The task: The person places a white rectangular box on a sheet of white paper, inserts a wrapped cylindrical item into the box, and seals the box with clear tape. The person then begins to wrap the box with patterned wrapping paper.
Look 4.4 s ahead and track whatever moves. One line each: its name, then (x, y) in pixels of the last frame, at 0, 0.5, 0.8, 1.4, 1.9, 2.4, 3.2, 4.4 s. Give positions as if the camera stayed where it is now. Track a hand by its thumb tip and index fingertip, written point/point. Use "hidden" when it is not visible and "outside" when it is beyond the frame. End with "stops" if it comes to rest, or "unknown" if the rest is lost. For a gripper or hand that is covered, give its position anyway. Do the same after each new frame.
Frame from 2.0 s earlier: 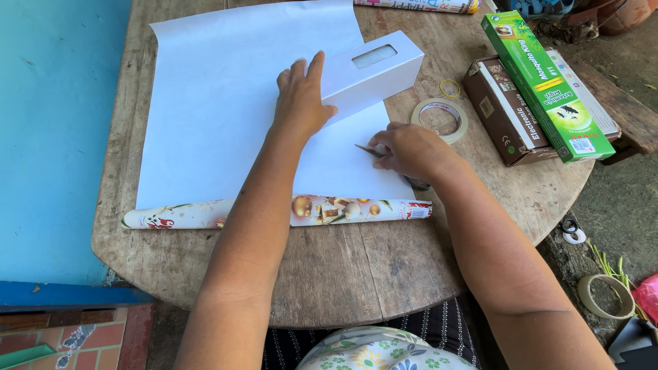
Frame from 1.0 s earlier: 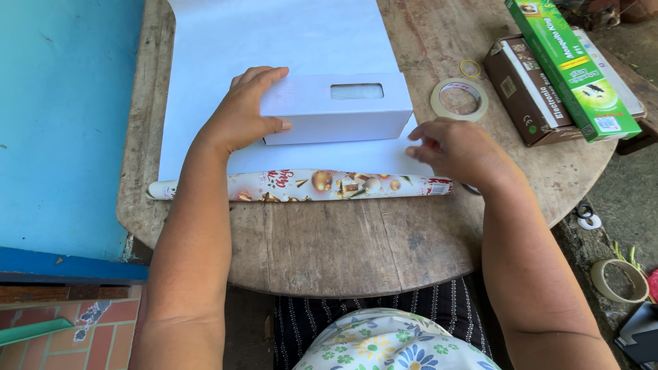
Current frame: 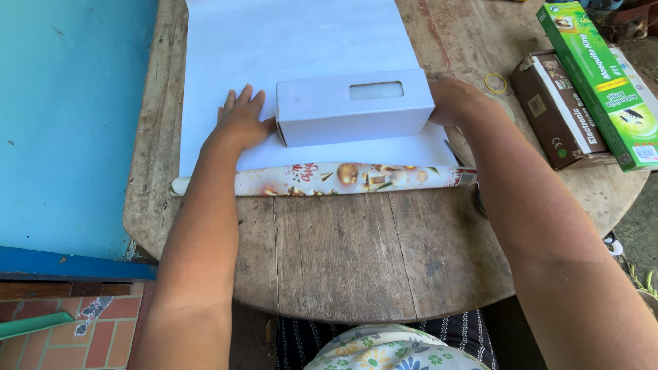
white rectangular box with window: (354, 106) (363, 105) (360, 104) (359, 111) (347, 122) (345, 126) (343, 134) (350, 133)
patterned wrapping paper sheet with white back: (308, 77) (309, 77) (307, 78) (306, 85) (300, 90) (299, 93) (297, 101) (302, 99)
left hand: (278, 121)/(260, 92) (284, 125)/(265, 90) (277, 137)/(272, 137) (323, 194)/(321, 184) (309, 161)/(306, 158) (301, 165)/(296, 162) (303, 221)/(302, 203) (281, 169)/(267, 145)
right hand: (415, 110)/(408, 92) (433, 87)/(422, 69) (420, 78)/(424, 59) (413, 101)/(419, 63) (402, 117)/(406, 80) (423, 138)/(419, 108) (407, 129)/(417, 100) (401, 145)/(411, 124)

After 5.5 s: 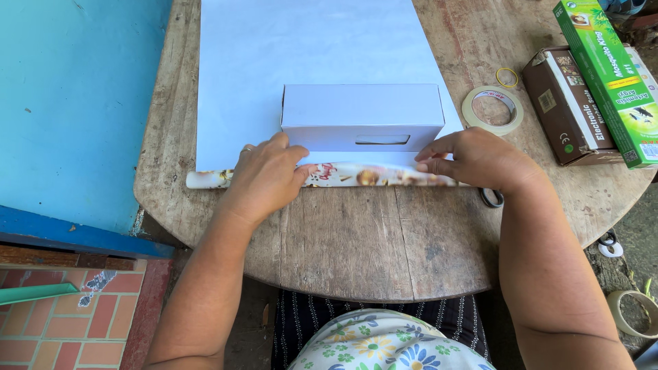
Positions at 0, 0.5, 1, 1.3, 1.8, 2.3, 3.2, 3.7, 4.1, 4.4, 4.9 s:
white rectangular box with window: (362, 116) (362, 116) (367, 94) (366, 94) (357, 104) (350, 106) (348, 109) hidden hidden hidden hidden
left hand: (313, 170)/(303, 161) (317, 163)/(306, 162) (309, 104)/(302, 83) (309, 105)/(296, 94) (296, 116)/(288, 101) (293, 122)/(283, 105) (293, 120)/(277, 109) (290, 116)/(278, 108) (292, 119)/(285, 106) (291, 120)/(290, 107) (287, 120)/(288, 112)
right hand: (423, 169)/(422, 159) (427, 180)/(426, 171) (427, 119)/(437, 107) (423, 115)/(439, 108) (419, 124)/(434, 118) (416, 123)/(427, 119) (415, 117)/(424, 116) (416, 116)/(424, 116) (414, 120)/(420, 112) (416, 123)/(406, 106) (382, 152)/(411, 117)

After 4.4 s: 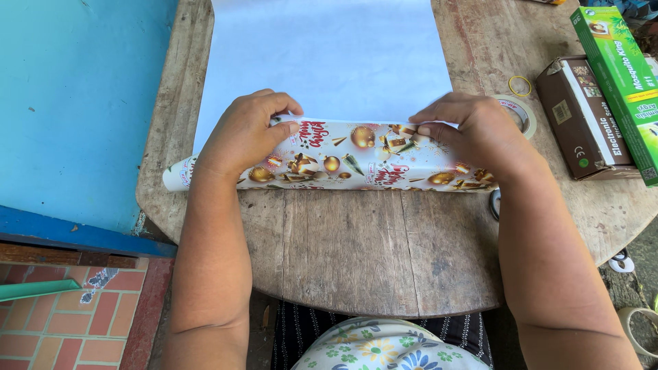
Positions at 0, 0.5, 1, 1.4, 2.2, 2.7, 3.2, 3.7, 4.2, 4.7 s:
left hand: (299, 127)/(299, 113) (295, 126)/(296, 118) (356, 155)/(356, 114) (356, 153)/(353, 115) (330, 156)/(305, 113) (338, 146)/(310, 107) (337, 155)/(308, 114) (338, 157)/(308, 114) (336, 130)/(327, 109) (333, 122)/(342, 109)
right hand: (426, 132)/(416, 115) (391, 161)/(421, 126) (378, 174)/(411, 119) (383, 188)/(401, 124) (373, 181)/(380, 127) (385, 166)/(387, 117) (415, 135)/(440, 95) (418, 135)/(430, 107) (421, 134)/(424, 106) (421, 127)/(416, 99)

